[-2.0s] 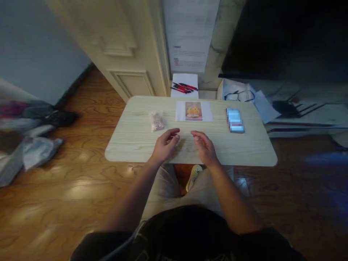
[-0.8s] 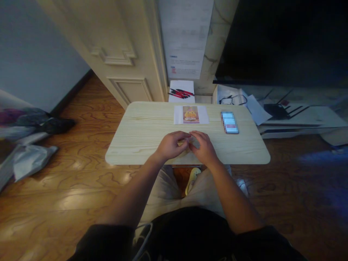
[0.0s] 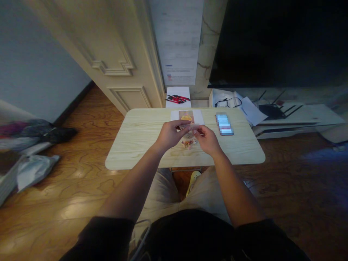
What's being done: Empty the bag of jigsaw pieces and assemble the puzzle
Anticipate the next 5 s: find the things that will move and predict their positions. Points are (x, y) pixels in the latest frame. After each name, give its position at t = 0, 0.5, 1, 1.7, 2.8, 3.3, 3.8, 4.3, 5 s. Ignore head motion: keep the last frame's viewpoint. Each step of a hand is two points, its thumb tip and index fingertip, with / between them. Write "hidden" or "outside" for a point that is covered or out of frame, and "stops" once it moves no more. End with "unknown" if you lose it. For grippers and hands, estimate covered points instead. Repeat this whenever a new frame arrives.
clear plastic bag: (188, 136) (188, 137) (189, 136) (189, 137) (177, 130) (153, 138) (137, 140) stops
pile of small jigsaw pieces: (188, 143) (189, 144) (190, 144) (189, 147) (187, 145) (186, 143) (178, 145) (158, 146) (169, 143)
left hand: (191, 128)/(190, 123) (188, 132)/(187, 133) (189, 134)/(186, 135) (187, 137)/(184, 138) (177, 136)/(175, 138) (151, 142)/(142, 132) (170, 145)/(170, 138) (154, 151)/(154, 146) (169, 148)/(171, 139)
right hand: (193, 131)/(192, 130) (192, 134)/(191, 132) (192, 133)/(192, 130) (192, 137)/(192, 136) (189, 140)/(190, 134) (184, 148)/(184, 138) (176, 148)/(175, 139) (159, 148)/(159, 142) (171, 147)/(167, 141)

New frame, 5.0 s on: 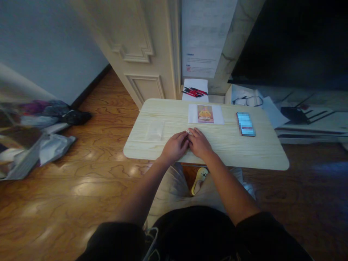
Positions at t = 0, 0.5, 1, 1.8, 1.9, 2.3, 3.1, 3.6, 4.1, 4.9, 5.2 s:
pile of small jigsaw pieces: (189, 137) (206, 140) (208, 139) (209, 140) (209, 139) (202, 139) (206, 139) (204, 138) (201, 138) (205, 136) (210, 138)
left hand: (188, 142)/(190, 133) (206, 141)/(209, 131) (206, 146)/(204, 136) (205, 143)/(208, 138) (202, 143)/(204, 139) (194, 144)/(193, 137) (202, 128)/(198, 122) (198, 140)/(195, 130) (200, 142)/(202, 132) (200, 135)/(201, 131) (204, 137)/(204, 133)
right hand: (189, 142)/(185, 134) (206, 140)/(201, 133) (208, 144)/(209, 133) (213, 138)/(209, 136) (212, 140)/(210, 135) (203, 146)/(204, 134) (209, 128)/(211, 123) (206, 144)/(208, 131) (201, 139)/(199, 131) (210, 129)/(207, 127) (214, 131)/(212, 128)

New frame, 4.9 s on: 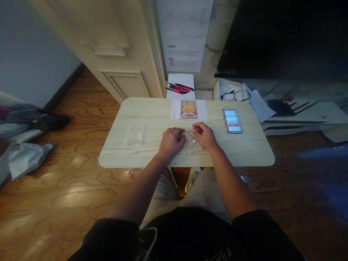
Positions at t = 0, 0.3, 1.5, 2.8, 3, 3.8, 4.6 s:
pile of small jigsaw pieces: (189, 137) (194, 139) (190, 135) (186, 137) (182, 138) stops
left hand: (185, 136)/(185, 131) (188, 138)/(189, 134) (188, 140)/(186, 133) (173, 137)/(178, 130) (172, 139)/(180, 134) (171, 138)/(177, 135) (177, 132)/(180, 128)
right hand: (194, 129)/(192, 127) (199, 131)/(197, 127) (195, 138)/(193, 129) (183, 139)/(178, 137) (184, 139)/(180, 136) (186, 140)/(180, 137) (182, 140)/(184, 130)

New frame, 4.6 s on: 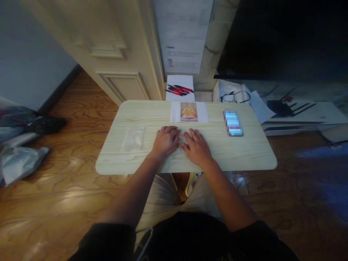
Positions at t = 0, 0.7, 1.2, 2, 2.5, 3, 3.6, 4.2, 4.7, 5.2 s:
pile of small jigsaw pieces: (183, 139) (189, 147) (194, 143) (189, 143) (188, 142) (187, 142) (183, 145) (183, 145) (183, 145) (177, 144)
left hand: (178, 136)/(181, 132) (184, 150)/(189, 146) (191, 151)/(196, 142) (184, 142)/(184, 137) (180, 138)/(182, 132) (181, 137)/(182, 131) (184, 139)/(182, 130) (183, 139)/(182, 135) (176, 134)/(176, 133) (168, 132)/(170, 131)
right hand: (183, 145)/(184, 134) (183, 134)/(178, 132) (206, 136)/(200, 131) (196, 141)/(192, 139) (194, 141)/(192, 140) (194, 145)/(189, 143) (186, 136)/(185, 137) (186, 136)/(186, 137) (180, 131)/(181, 133) (179, 131)/(177, 133)

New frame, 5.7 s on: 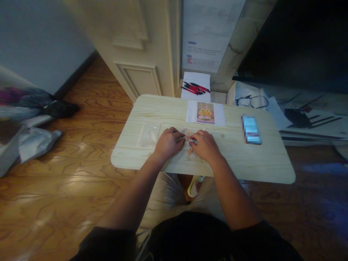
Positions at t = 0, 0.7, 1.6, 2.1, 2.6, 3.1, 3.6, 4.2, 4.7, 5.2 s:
pile of small jigsaw pieces: (189, 143) (187, 142) (195, 141) (196, 142) (195, 143) (194, 142) (192, 141) (192, 141) (197, 139) (200, 138)
left hand: (183, 140)/(184, 137) (178, 144)/(180, 141) (188, 149)/(188, 146) (188, 154)/(189, 150) (190, 155)/(188, 153) (189, 156)/(192, 149) (190, 156)/(191, 150) (194, 162)/(196, 154) (199, 161)/(200, 151) (207, 159)/(208, 153)
right hand: (191, 142)/(190, 140) (191, 143)/(188, 142) (195, 152)/(194, 150) (199, 155)/(200, 154) (201, 150)/(200, 147) (197, 154)/(197, 152) (198, 145)/(196, 142) (199, 147)/(197, 145) (207, 150)/(204, 145) (213, 148)/(210, 144)

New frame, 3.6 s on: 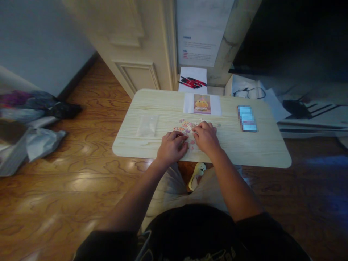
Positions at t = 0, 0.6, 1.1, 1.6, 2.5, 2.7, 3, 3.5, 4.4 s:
pile of small jigsaw pieces: (188, 130) (188, 130) (193, 128) (196, 127) (199, 128) (198, 128) stops
left hand: (186, 144)/(188, 138) (190, 149)/(192, 141) (195, 148)/(196, 139) (203, 146)/(204, 141) (200, 141)/(200, 137) (202, 143)/(203, 140) (203, 147)/(205, 142) (201, 144)/(201, 139) (200, 144)/(200, 138)
right hand: (194, 134)/(192, 131) (195, 135)/(193, 134) (203, 138)/(200, 134) (209, 135)/(206, 133) (215, 132)/(211, 130) (212, 135)/(207, 133) (212, 136)/(205, 133) (209, 134)/(202, 128) (204, 136)/(201, 133)

